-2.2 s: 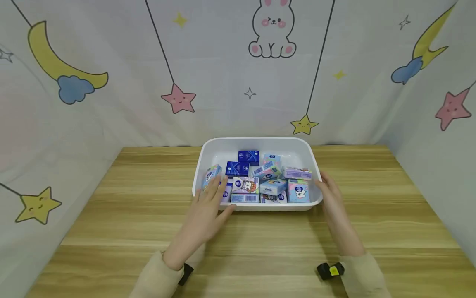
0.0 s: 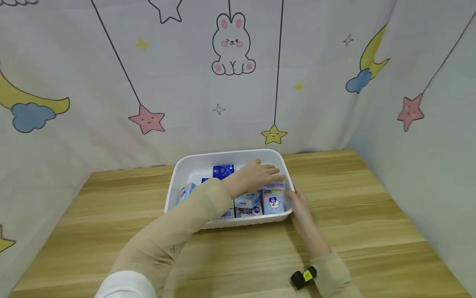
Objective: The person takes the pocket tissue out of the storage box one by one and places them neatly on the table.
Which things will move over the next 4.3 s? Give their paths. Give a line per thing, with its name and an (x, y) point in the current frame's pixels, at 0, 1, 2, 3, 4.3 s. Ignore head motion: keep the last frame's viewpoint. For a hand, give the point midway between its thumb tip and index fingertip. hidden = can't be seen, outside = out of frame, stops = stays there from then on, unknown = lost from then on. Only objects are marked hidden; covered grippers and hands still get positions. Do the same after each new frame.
purple tissue pack with red-hat cartoon: (273, 185) (269, 181) (277, 240) stops
left hand: (268, 181) (264, 180) (274, 237) (274, 239) (272, 198)

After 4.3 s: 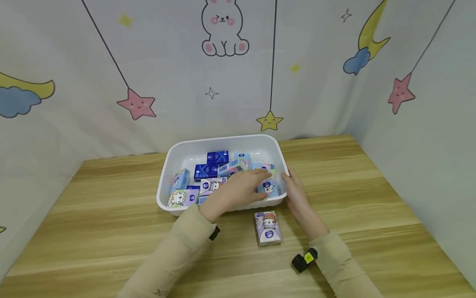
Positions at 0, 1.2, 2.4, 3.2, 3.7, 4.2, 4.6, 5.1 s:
light blue tissue pack with white cartoon: (268, 187) (266, 186) (254, 196) (247, 230) stops
left hand: (266, 184) (262, 187) (248, 195) (242, 228) stops

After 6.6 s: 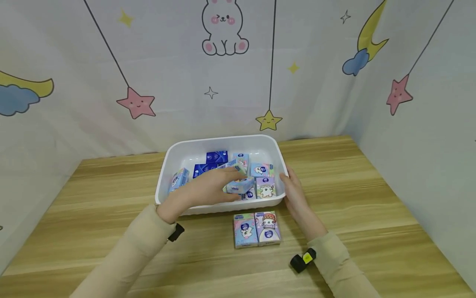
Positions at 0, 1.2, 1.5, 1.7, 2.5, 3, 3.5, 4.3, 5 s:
light blue tissue pack with orange cartoon: (240, 185) (245, 183) (245, 183) (244, 182) (241, 183) (239, 187) (233, 195) (220, 221) (224, 230)
left hand: (240, 187) (245, 183) (245, 184) (245, 185) (244, 182) (243, 186) (238, 196) (225, 219) (229, 228)

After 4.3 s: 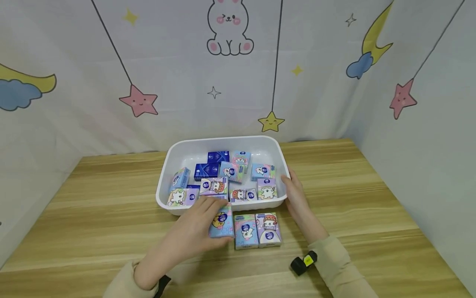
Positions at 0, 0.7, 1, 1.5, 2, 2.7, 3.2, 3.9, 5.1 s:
light blue tissue pack with orange cartoon: (221, 222) (225, 231) stops
left hand: (227, 219) (230, 229) (228, 229) (229, 229) (230, 230) (230, 230) (226, 227) (209, 192) (217, 179)

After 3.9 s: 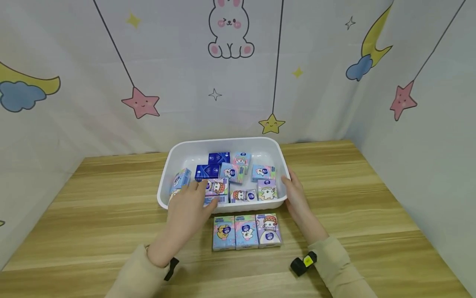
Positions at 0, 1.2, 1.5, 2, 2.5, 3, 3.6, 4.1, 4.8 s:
purple tissue pack with red-hat cartoon: (216, 187) (218, 187) (219, 186) (220, 186) (220, 185) (225, 181) (224, 188) (221, 201) (209, 230)
left hand: (210, 192) (218, 180) (218, 178) (217, 179) (218, 178) (224, 175) (223, 183) (220, 196) (211, 226)

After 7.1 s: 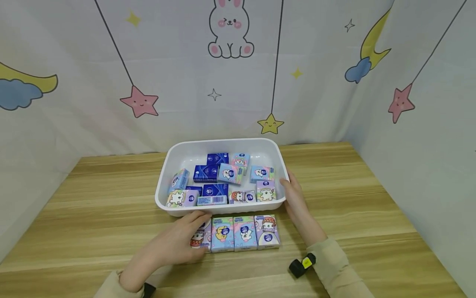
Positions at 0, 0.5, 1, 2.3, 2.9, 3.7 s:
left hand: (207, 229) (209, 222) (208, 218) (218, 190) (218, 199) (217, 202)

